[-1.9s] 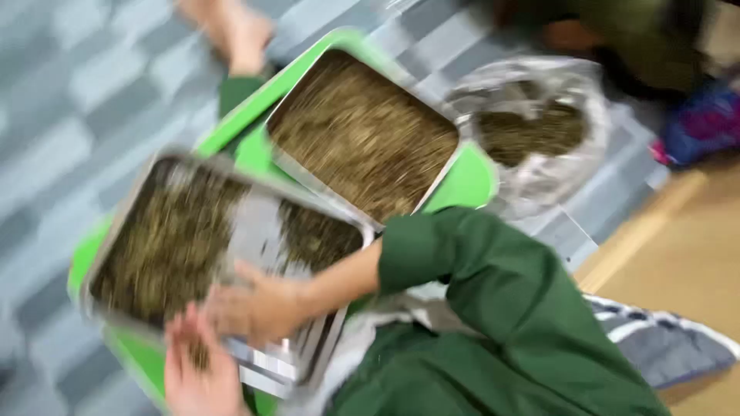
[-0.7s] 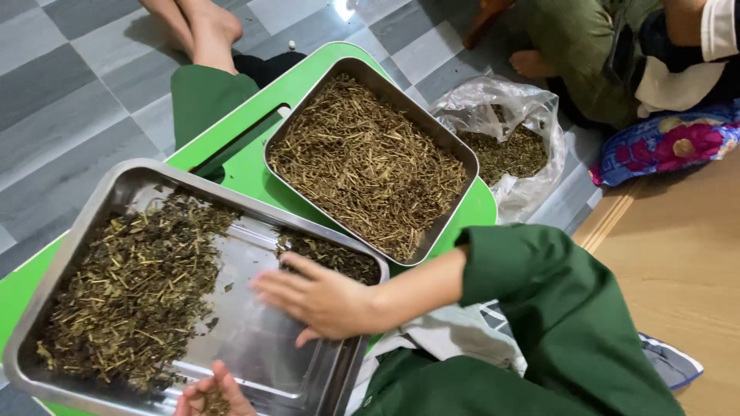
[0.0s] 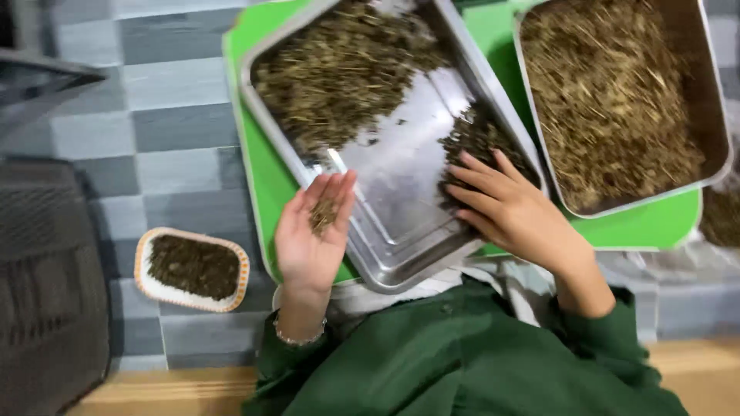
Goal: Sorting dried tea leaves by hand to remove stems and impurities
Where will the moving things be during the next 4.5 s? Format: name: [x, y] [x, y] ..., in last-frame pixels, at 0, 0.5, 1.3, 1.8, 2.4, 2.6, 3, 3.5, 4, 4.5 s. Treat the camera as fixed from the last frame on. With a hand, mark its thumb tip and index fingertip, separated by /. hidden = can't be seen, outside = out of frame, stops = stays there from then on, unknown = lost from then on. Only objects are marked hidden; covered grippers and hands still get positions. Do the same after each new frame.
small bunch of tan tea stems: [323, 215] [390, 134] hidden hidden hidden hidden hidden hidden hidden hidden
left hand: [303, 190]/[325, 177] [374, 93]/[423, 83] unknown
right hand: [459, 216]/[449, 190] [457, 284]/[447, 259] [457, 292]/[443, 252] [466, 215]/[468, 211] [449, 187]/[453, 186] [454, 182]/[459, 184] [448, 189]/[451, 188] [449, 191]/[456, 193] [424, 221]/[416, 225] [419, 211]/[415, 210]

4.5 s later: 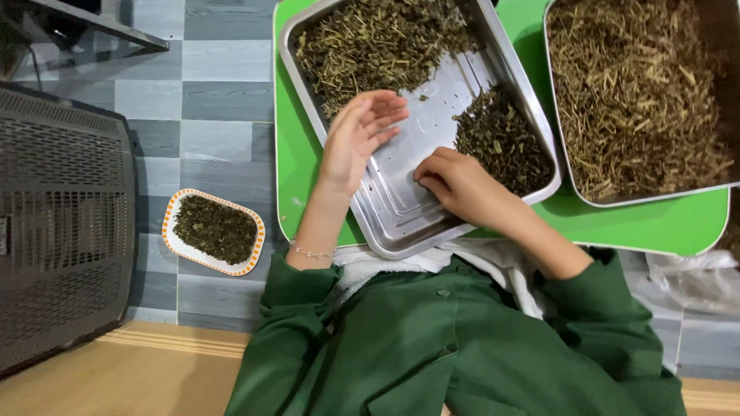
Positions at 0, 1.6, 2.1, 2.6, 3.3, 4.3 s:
left hand: [365, 104]/[390, 95] [283, 96]/[293, 81] [297, 95]/[308, 82] [370, 133]/[370, 113] [370, 141]/[370, 141] [376, 141]/[368, 137]

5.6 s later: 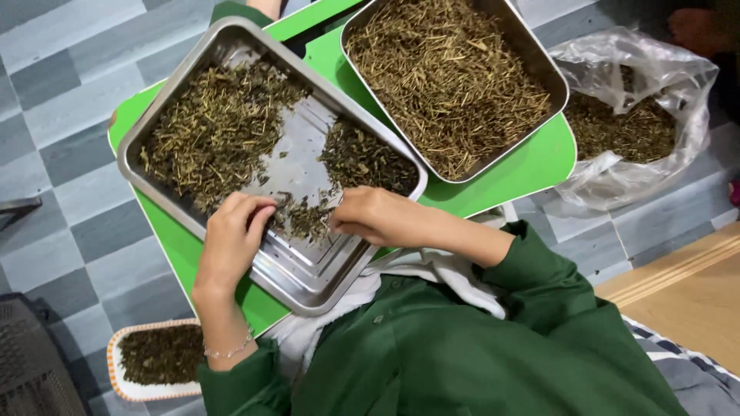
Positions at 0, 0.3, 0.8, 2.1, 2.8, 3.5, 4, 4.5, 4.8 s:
left hand: [272, 210]/[274, 203] [282, 219]/[279, 213] [266, 210]/[272, 201] [298, 140]/[301, 129] [288, 206]/[289, 198] [317, 191]/[305, 192] [312, 195]/[305, 196] [297, 194]/[299, 194] [292, 189]/[287, 191]
right hand: [335, 230]/[337, 230] [584, 292]/[581, 263] [585, 211]/[591, 222] [422, 189]/[425, 187] [323, 202]/[331, 195] [341, 203]/[332, 202] [333, 205]/[342, 200] [339, 206]/[343, 210] [341, 203]/[343, 205]

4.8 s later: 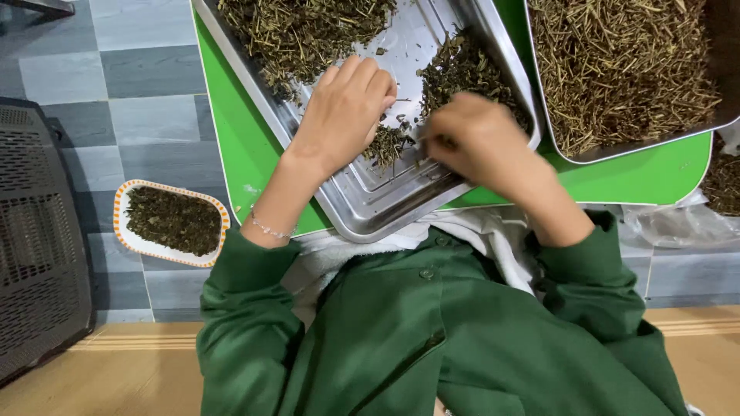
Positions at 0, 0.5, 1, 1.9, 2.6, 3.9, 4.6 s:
left hand: [391, 95]/[384, 96] [516, 33]/[510, 34] [555, 30]/[558, 14] [383, 164]/[394, 165] [365, 154]/[361, 142] [347, 145]/[340, 132] [346, 140]/[350, 136]
right hand: [438, 134]/[441, 136] [643, 61]/[648, 38] [644, 84]/[652, 77] [551, 84]/[550, 84] [455, 192]/[456, 181] [401, 139]/[388, 127] [397, 138]/[395, 123]

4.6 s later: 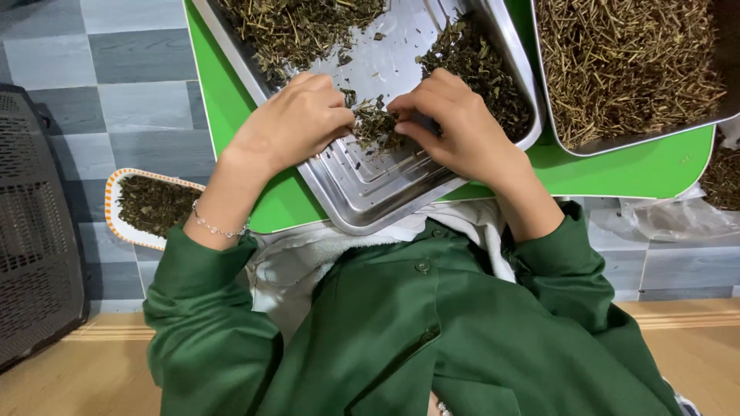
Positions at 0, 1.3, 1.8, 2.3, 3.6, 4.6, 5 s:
left hand: [342, 129]/[347, 124] [563, 10]/[598, 8] unknown
right hand: [395, 127]/[393, 111] [726, 40]/[695, 24] [666, 105]/[709, 73] [571, 196]/[590, 165] [392, 127]/[398, 124] [528, 66]/[526, 74] [427, 115]/[431, 97]

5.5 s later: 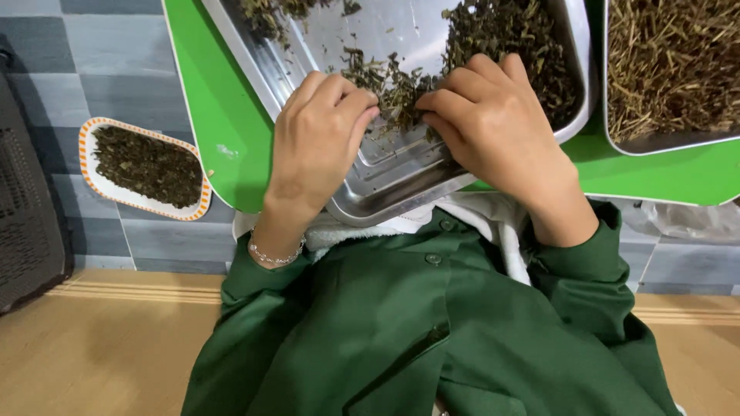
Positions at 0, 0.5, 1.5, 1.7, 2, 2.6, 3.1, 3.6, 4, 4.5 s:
few thin tea stems: hidden hidden [423, 129] [399, 123] [398, 125] [397, 142] [406, 144] [325, 128] [337, 130] [343, 128]
left hand: [378, 114]/[371, 100] [375, 99]/[368, 90] [373, 107]/[391, 89] [375, 100]/[411, 85] [372, 101]/[416, 85] [375, 96]/[434, 77] [367, 91]/[441, 75] [283, 83]/[332, 54] [301, 88]/[348, 63] [308, 87]/[346, 75]
right hand: [423, 112]/[422, 102] [408, 116]/[408, 115] [432, 133]/[425, 123] [424, 136]/[420, 127] [416, 135]/[413, 125] [422, 145]/[417, 124] [430, 124]/[435, 126] [461, 100]/[456, 98] [438, 121]/[431, 108] [436, 114]/[435, 112]

